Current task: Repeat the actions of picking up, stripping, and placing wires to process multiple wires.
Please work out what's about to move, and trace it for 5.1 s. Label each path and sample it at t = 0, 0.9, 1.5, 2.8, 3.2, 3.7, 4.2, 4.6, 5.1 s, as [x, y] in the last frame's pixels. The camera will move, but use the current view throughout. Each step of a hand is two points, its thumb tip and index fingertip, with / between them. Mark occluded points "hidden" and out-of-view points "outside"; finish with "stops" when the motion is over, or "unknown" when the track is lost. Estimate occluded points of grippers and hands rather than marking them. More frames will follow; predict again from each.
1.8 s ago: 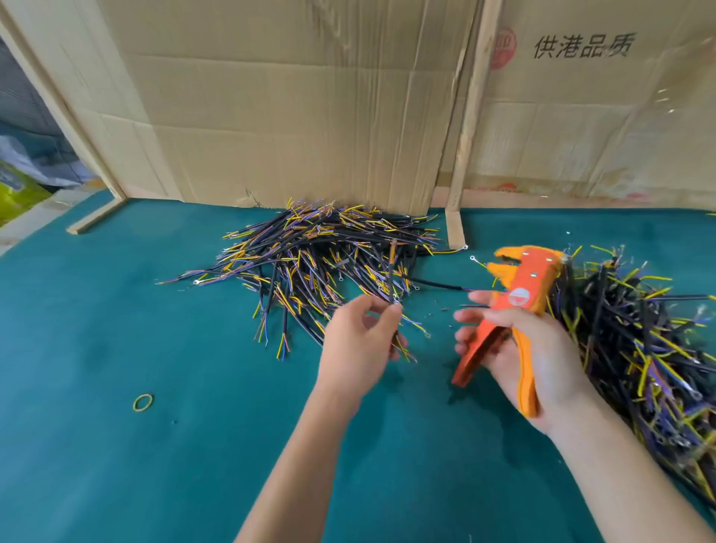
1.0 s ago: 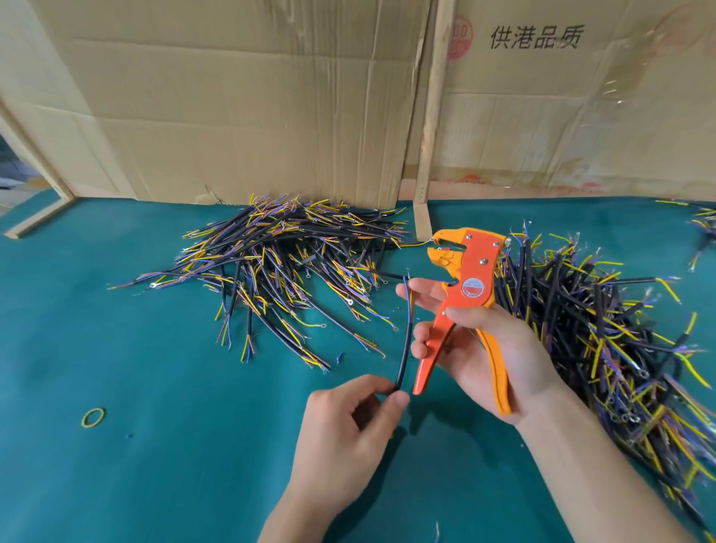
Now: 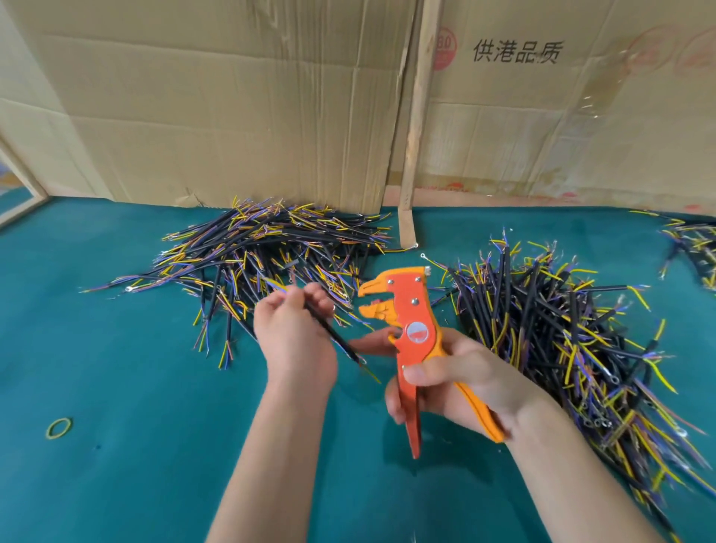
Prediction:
orange wire stripper: [417, 339] [416, 327] [445, 310] [425, 320] [425, 320] [427, 318] [413, 335] [417, 338] [418, 343]
black cable with colored wires: [330, 329] [315, 341] [365, 352] [359, 326] [345, 324] [358, 321] [350, 316] [349, 320] [343, 335]
left hand: [298, 294]/[294, 290] [284, 353]/[271, 353] [359, 387]/[358, 374] [380, 299]/[382, 300] [355, 301]/[355, 312] [360, 322]/[353, 332] [353, 315]/[354, 323] [352, 316]/[358, 320] [353, 319]/[361, 323]
right hand: [398, 376]/[362, 345] [389, 354]/[370, 326] [418, 332]/[392, 303] [398, 343]/[373, 316] [399, 343]/[372, 314] [400, 346]/[376, 314] [389, 372]/[366, 351] [389, 371]/[364, 358] [397, 383]/[371, 367]

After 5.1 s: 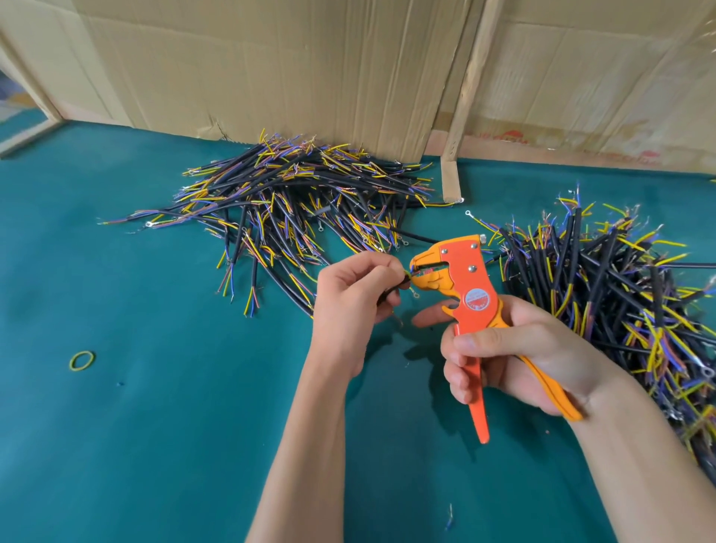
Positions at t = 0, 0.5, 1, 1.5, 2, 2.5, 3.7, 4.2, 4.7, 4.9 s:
orange wire stripper: [477, 307] [477, 306] [473, 294] [470, 293] [476, 299] [482, 298] [478, 288] [469, 291] [463, 291] [523, 274]
black cable with colored wires: [387, 291] [384, 297] [391, 281] [379, 282] [384, 286] [386, 289] [381, 284] [397, 250] hidden hidden
left hand: [399, 275]/[409, 279] [398, 279]/[397, 287] [397, 270]/[394, 281] [386, 270]/[391, 277] [397, 287]/[401, 283] [402, 289]/[403, 287] [395, 280]/[401, 272] [402, 256]/[409, 243] [446, 216]/[442, 220] [280, 276]/[264, 289]
right hand: [451, 348]/[415, 328] [445, 345]/[417, 332] [442, 316]/[424, 311] [444, 316]/[414, 297] [446, 316]/[420, 311] [454, 304]/[421, 314] [441, 296]/[411, 308] [439, 308]/[416, 300] [435, 313]/[415, 302] [482, 290]/[479, 269]

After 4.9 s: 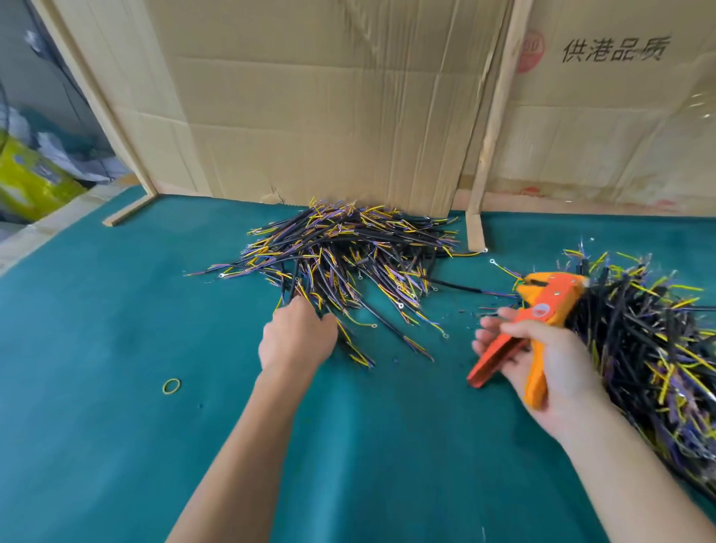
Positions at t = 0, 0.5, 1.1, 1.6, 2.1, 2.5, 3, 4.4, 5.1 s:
orange wire stripper: [538, 317] [557, 311] [489, 335] [518, 316] [512, 319] [527, 311] [519, 314] [488, 320] [516, 315]
black cable with colored wires: [304, 307] [325, 348] [415, 318] [410, 314] [420, 334] [436, 321] [428, 318] [419, 323] [420, 317]
left hand: [325, 318]/[311, 329] [314, 309]/[308, 340] [401, 294]/[393, 285] [374, 293]/[370, 303] [427, 327]/[434, 308] [451, 315]/[455, 311] [443, 313]/[450, 309] [435, 308]/[444, 292] [432, 302]/[454, 288]
right hand: [502, 331]/[499, 312] [520, 322]/[516, 302] [471, 354]/[436, 350] [497, 327]/[459, 315] [489, 338]/[456, 325] [503, 325]/[469, 303] [492, 327]/[472, 298] [465, 336]/[450, 311] [492, 322]/[467, 305]

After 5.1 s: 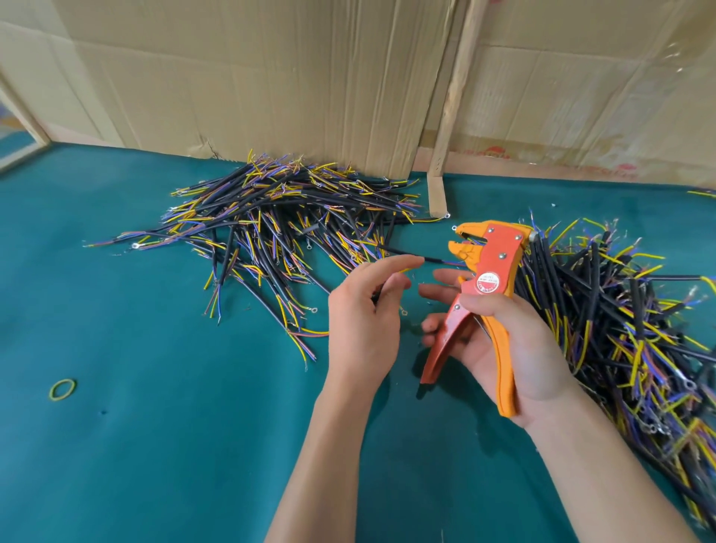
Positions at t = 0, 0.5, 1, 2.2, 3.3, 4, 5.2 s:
orange wire stripper: [486, 291] [461, 296] [463, 295] [463, 295] [469, 307] [478, 309] [480, 305]
left hand: [392, 276]/[417, 261] [389, 286]/[406, 261] [400, 280]/[404, 274] [403, 275]/[384, 289] [389, 281]/[390, 283] [396, 288]/[396, 290] [395, 289]/[395, 286]
right hand: [459, 300]/[431, 279] [435, 316]/[413, 289] [435, 315]/[409, 285] [431, 317]/[406, 276] [440, 327]/[411, 315] [450, 328]/[414, 318] [444, 308]/[412, 314]

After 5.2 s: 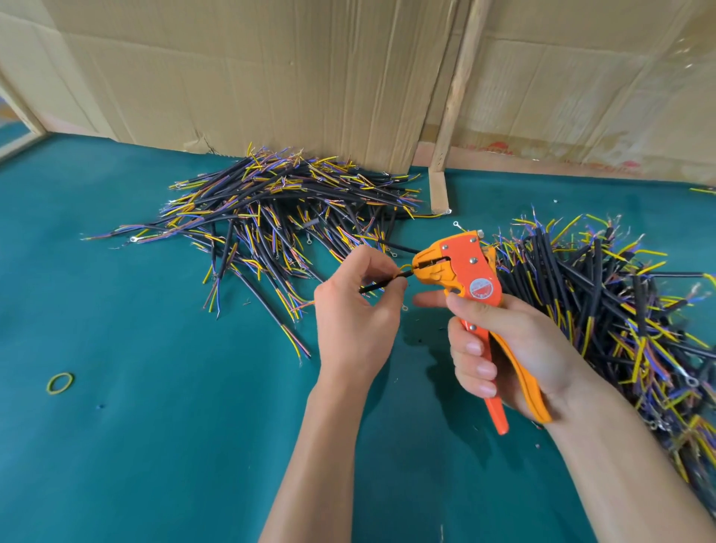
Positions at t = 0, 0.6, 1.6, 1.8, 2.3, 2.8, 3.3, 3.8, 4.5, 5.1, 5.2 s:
orange wire stripper: [482, 298] [470, 302] [472, 299] [478, 290] [476, 291] [484, 284] [488, 286] [455, 303] [474, 298] stops
black cable with colored wires: [374, 287] [379, 291] [373, 295] [378, 294] [393, 295] [392, 283] [382, 284] [373, 272] stops
left hand: [396, 283]/[397, 279] [398, 268]/[396, 279] [401, 280]/[400, 289] [406, 285]/[406, 293] [429, 298]/[405, 281] [424, 273]/[407, 275] [397, 274]/[400, 279] [380, 269]/[387, 267] [383, 280]/[391, 278] stops
right hand: [446, 302]/[413, 307] [431, 312]/[418, 325] [440, 320]/[423, 306] [443, 316]/[425, 291] [440, 317]/[416, 284] [447, 311]/[426, 270] [471, 308]/[439, 278] [434, 305]/[414, 292] [448, 338]/[420, 317] [444, 338]/[425, 318] [448, 339]/[426, 319]

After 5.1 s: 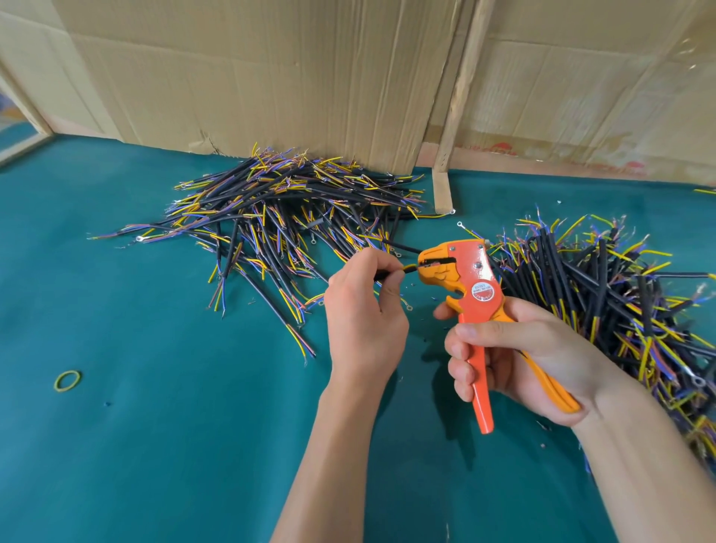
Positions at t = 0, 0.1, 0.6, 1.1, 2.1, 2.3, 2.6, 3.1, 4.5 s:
orange wire stripper: [483, 299] [483, 299] [484, 300] [480, 303] [484, 303] [481, 303] [476, 304] [463, 302] [489, 294]
black cable with colored wires: [383, 275] [382, 275] [382, 278] [380, 280] [378, 283] [375, 287] [374, 290] [363, 285] [569, 287]
left hand: [387, 278]/[394, 276] [386, 277]/[395, 275] [389, 277]/[396, 278] [391, 275]/[398, 276] [395, 277]/[400, 276] [393, 277]/[399, 277] [391, 279]/[398, 278] [379, 268]/[389, 269] [425, 247]/[434, 239]
right hand: [450, 337]/[430, 318] [453, 339]/[431, 319] [450, 338]/[434, 319] [452, 350]/[433, 323] [452, 343]/[438, 326] [445, 342]/[437, 330] [428, 334]/[453, 342] [411, 343]/[436, 335] [451, 311]/[439, 295]

